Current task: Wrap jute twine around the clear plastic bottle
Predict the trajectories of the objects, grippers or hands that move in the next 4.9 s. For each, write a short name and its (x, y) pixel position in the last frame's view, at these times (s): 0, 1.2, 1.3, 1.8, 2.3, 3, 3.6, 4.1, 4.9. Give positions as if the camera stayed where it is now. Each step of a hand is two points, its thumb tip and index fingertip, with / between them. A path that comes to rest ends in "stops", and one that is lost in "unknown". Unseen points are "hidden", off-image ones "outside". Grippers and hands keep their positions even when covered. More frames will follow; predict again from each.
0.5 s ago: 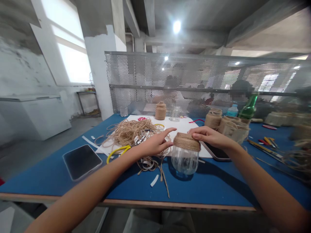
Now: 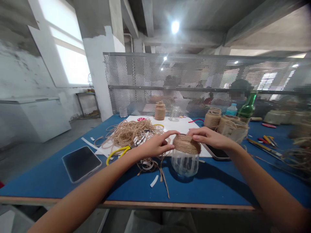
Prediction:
jute twine strand: (169, 149) (166, 154) (168, 156) (168, 155) (169, 154) stops
left hand: (174, 148)/(179, 134) (179, 154)/(177, 137) (181, 154)/(178, 136) (180, 154)/(179, 135) (179, 152)/(178, 136) (179, 149)/(179, 134) stops
right hand: (191, 137)/(192, 145) (189, 137)/(185, 142) (187, 136)/(183, 141) (187, 139)/(183, 143) (187, 135)/(188, 144) (189, 153)/(182, 138) (189, 150)/(183, 139) (186, 149)/(185, 140) (187, 133)/(191, 143)

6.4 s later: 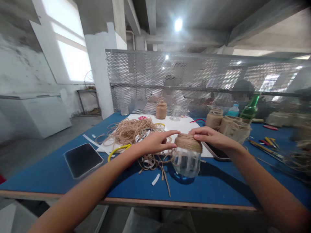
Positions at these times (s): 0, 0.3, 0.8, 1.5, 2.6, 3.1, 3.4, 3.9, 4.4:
jute twine strand: (169, 150) (170, 152) (171, 153) (169, 145) (166, 145) (168, 144) (179, 153) (181, 154) (182, 155)
left hand: (176, 147)/(180, 133) (181, 150)/(181, 135) (183, 152)/(185, 135) (166, 143)/(158, 137) (162, 143)/(151, 137) (164, 141)/(164, 131) (181, 153)/(176, 150) (185, 156)/(180, 152) (181, 159)/(179, 160)

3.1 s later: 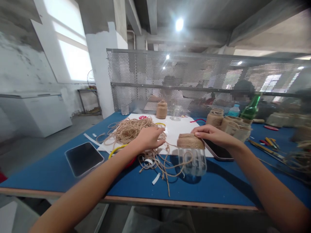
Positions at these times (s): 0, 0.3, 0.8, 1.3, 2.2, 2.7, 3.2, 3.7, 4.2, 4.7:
jute twine strand: (169, 144) (179, 153) (181, 154) (182, 155) (174, 151) (176, 154) (173, 152) (166, 140) (169, 148) (177, 154)
left hand: (165, 141)/(164, 131) (181, 153)/(177, 150) (185, 155)/(180, 152) (181, 158)/(180, 159) (169, 137)/(174, 135) (176, 161)/(172, 156) (167, 162)/(165, 162) (151, 128)/(152, 124) (147, 142)/(157, 139) (188, 146)/(184, 139)

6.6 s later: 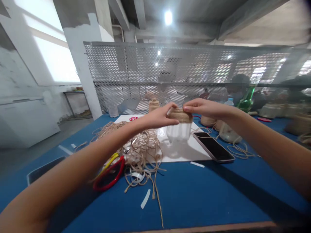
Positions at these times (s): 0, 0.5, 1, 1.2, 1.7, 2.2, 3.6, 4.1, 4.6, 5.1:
clear plastic bottle with twine-wrapped top: (179, 126) (165, 118) stops
jute twine strand: (160, 133) (157, 119) stops
left hand: (180, 123)/(179, 111) (166, 115)/(165, 110) (164, 115)/(162, 113) (164, 115)/(163, 112) (163, 114)/(165, 109) (163, 115)/(166, 108) stops
right hand: (184, 110)/(191, 116) (168, 106)/(171, 111) (166, 106)/(167, 112) (161, 106)/(164, 112) (167, 107)/(168, 112) stops

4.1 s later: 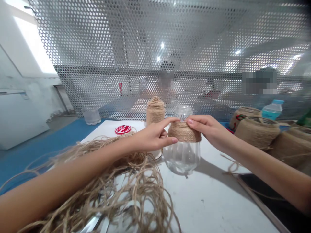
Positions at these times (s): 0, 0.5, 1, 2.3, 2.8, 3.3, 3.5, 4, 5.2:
left hand: (178, 141)/(180, 122) (176, 140)/(179, 121) (182, 143)/(185, 124) (184, 146)/(184, 122) (176, 139)/(175, 121) (186, 146)/(184, 124) (178, 144)/(179, 122) (178, 140)/(177, 122) (178, 149)/(180, 123)

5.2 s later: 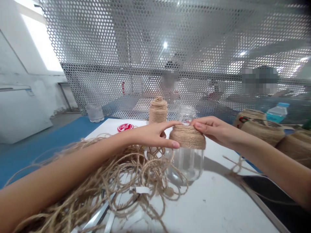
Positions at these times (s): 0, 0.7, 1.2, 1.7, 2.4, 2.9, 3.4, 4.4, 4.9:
clear plastic bottle with twine-wrapped top: (186, 152) (192, 151) (196, 140) (197, 138) (201, 137) (200, 138) (201, 137) (193, 146) (192, 146)
jute twine strand: (165, 144) (170, 141) (168, 135) (162, 131) (164, 132) (182, 139) (179, 141) (182, 138) (178, 136)
left hand: (181, 148)/(183, 123) (176, 149)/(178, 123) (163, 146)/(166, 126) (148, 138)/(147, 132) (145, 134)/(148, 124) (183, 169)/(182, 162) (177, 165)/(168, 162) (189, 135)/(184, 137) (184, 136)/(178, 141)
right hand: (195, 124)/(193, 135) (192, 124)/(196, 135) (202, 113)/(207, 125) (202, 114)/(207, 125) (202, 114)/(207, 124) (201, 116)/(207, 126) (202, 114)/(207, 124) (193, 120)/(199, 133) (193, 121)/(202, 133)

